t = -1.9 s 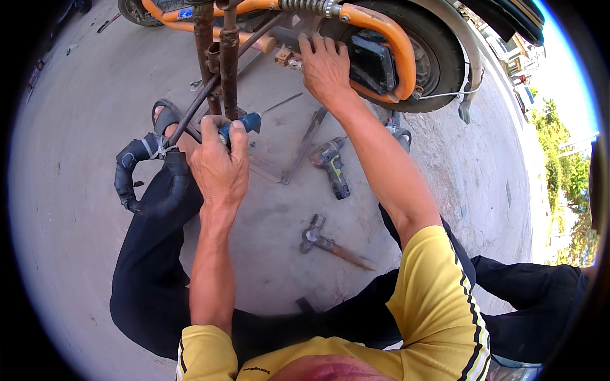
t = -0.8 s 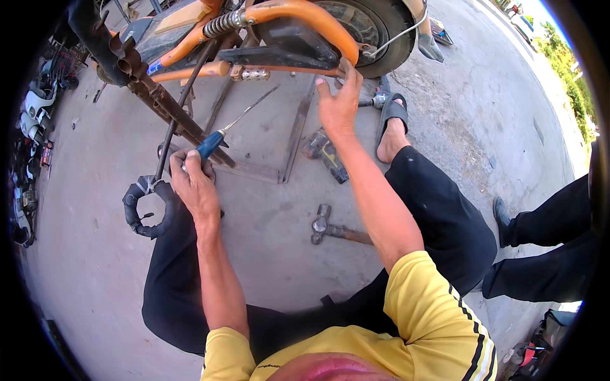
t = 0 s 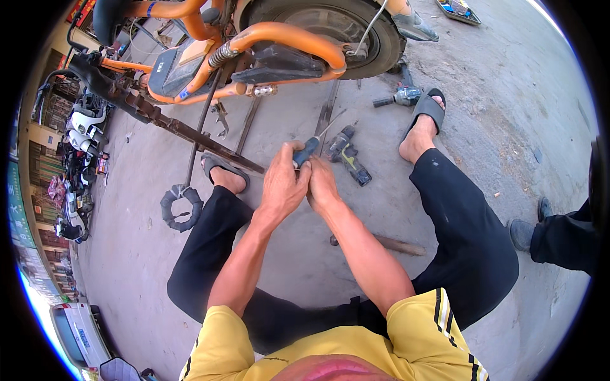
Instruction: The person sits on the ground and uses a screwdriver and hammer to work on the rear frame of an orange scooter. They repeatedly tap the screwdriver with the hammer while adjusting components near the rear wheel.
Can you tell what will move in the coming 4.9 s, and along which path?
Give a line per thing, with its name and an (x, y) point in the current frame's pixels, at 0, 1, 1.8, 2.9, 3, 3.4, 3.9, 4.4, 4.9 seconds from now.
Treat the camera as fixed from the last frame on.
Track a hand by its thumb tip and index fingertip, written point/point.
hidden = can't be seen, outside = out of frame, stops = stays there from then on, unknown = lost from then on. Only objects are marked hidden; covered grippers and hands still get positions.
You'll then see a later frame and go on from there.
blue-handled screwdriver: (316, 138) (265, 132) (258, 126) (249, 127) (249, 123) (255, 119) (256, 122) (258, 119) (260, 115)
ball-peen hammer with wooden handle: (374, 241) (374, 241) (374, 241) (374, 241) (369, 235) (329, 244) (247, 242) (237, 248) (248, 250)
left hand: (305, 162)/(297, 147) (268, 163)/(260, 150) (245, 141)/(259, 130) (242, 122)/(263, 121) (245, 117)/(264, 118) (254, 116)/(268, 115) (258, 116)/(269, 117) (259, 113)/(270, 115) (263, 113)/(274, 115)
right hand: (307, 155)/(296, 152) (258, 150)/(258, 155) (260, 115)/(257, 111) (370, 245)/(373, 227) (371, 240)/(374, 226) (334, 250)/(346, 231) (271, 237)/(262, 209) (266, 242)/(255, 214) (274, 248)/(270, 220)

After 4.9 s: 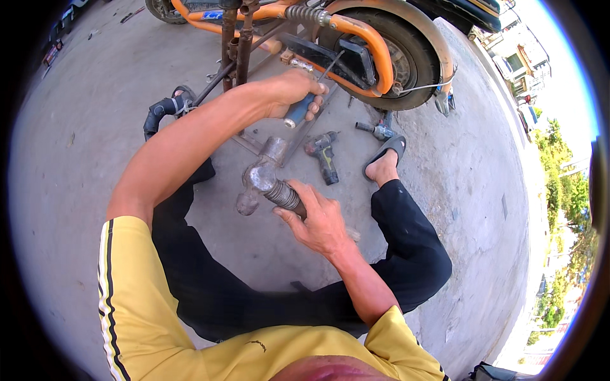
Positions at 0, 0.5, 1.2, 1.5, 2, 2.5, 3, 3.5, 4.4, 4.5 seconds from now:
blue-handled screwdriver: (315, 88) (309, 91) (313, 93) (314, 90) (313, 91) (312, 90) (311, 91) (315, 90) (306, 92) (302, 89)
ball-peen hammer with wooden handle: (296, 204) (308, 203) (284, 218) (281, 216) (303, 188) (301, 196) (284, 204) (291, 197) (310, 222) (310, 222)
left hand: (323, 88)/(326, 95) (320, 88)/(323, 93) (323, 91)/(325, 96) (324, 89)/(326, 93) (323, 88)/(326, 92) (322, 90)/(326, 91) (323, 88)/(326, 91) (325, 90)/(328, 92) (314, 87)/(316, 86) (311, 84)/(313, 83)
right hand: (278, 213)/(290, 183) (278, 211)/(290, 180) (271, 231)/(272, 199) (268, 225)/(271, 194) (284, 196)/(296, 163) (285, 207)/(295, 176) (269, 211)/(277, 180) (275, 207)/(285, 172) (299, 135)/(288, 130) (306, 111)/(287, 102)

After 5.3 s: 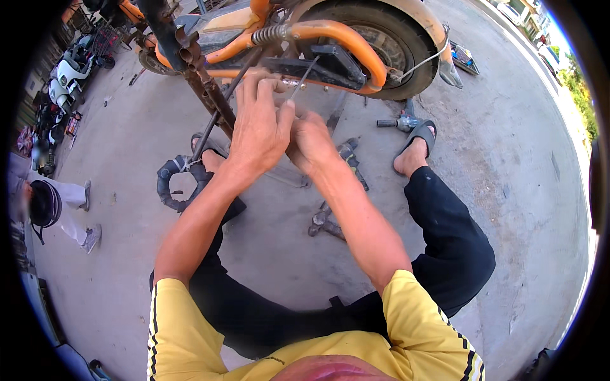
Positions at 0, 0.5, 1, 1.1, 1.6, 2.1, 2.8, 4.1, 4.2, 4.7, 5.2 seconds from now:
blue-handled screwdriver: (290, 99) (283, 112) (282, 113) (284, 113) (280, 104) (329, 140) (398, 129) (384, 148) (380, 160) (365, 174) (370, 178)
left hand: (286, 102)/(280, 85) (285, 132)/(273, 120) (284, 130)/(273, 122) (287, 129)/(275, 121) (276, 110)/(272, 117) (320, 162)/(315, 147) (354, 93)/(307, 52) (345, 91)/(300, 51) (348, 92)/(300, 53) (318, 144)/(308, 109) (294, 210)/(299, 192)
right hand: (278, 112)/(269, 102) (312, 94)/(321, 76) (339, 48)/(353, 28) (340, 48)/(353, 29) (338, 54)/(356, 30) (318, 146)/(306, 153) (397, 139)/(403, 135) (390, 153)/(390, 152) (382, 163)/(381, 161) (349, 185)/(349, 178) (373, 160)/(378, 153)

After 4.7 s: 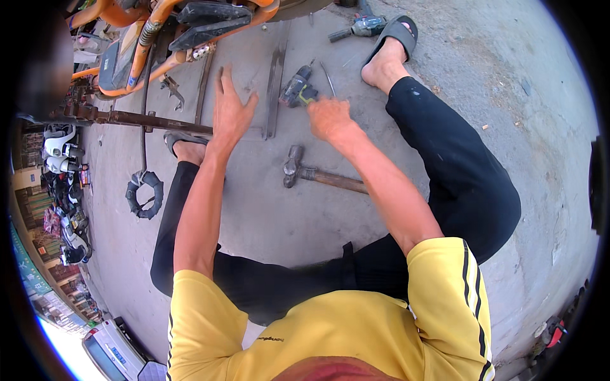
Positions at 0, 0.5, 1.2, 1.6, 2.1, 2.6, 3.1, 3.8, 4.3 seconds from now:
left hand: (255, 92)/(225, 64) (265, 166)/(264, 145) (292, 222)/(291, 209) (193, 234)/(186, 219) (175, 89)/(176, 51) (224, 1)/outside outside outside (270, 56)/(288, 41)
right hand: (318, 117)/(317, 109) (339, 80)/(346, 70) (320, 78)/(327, 62) unknown

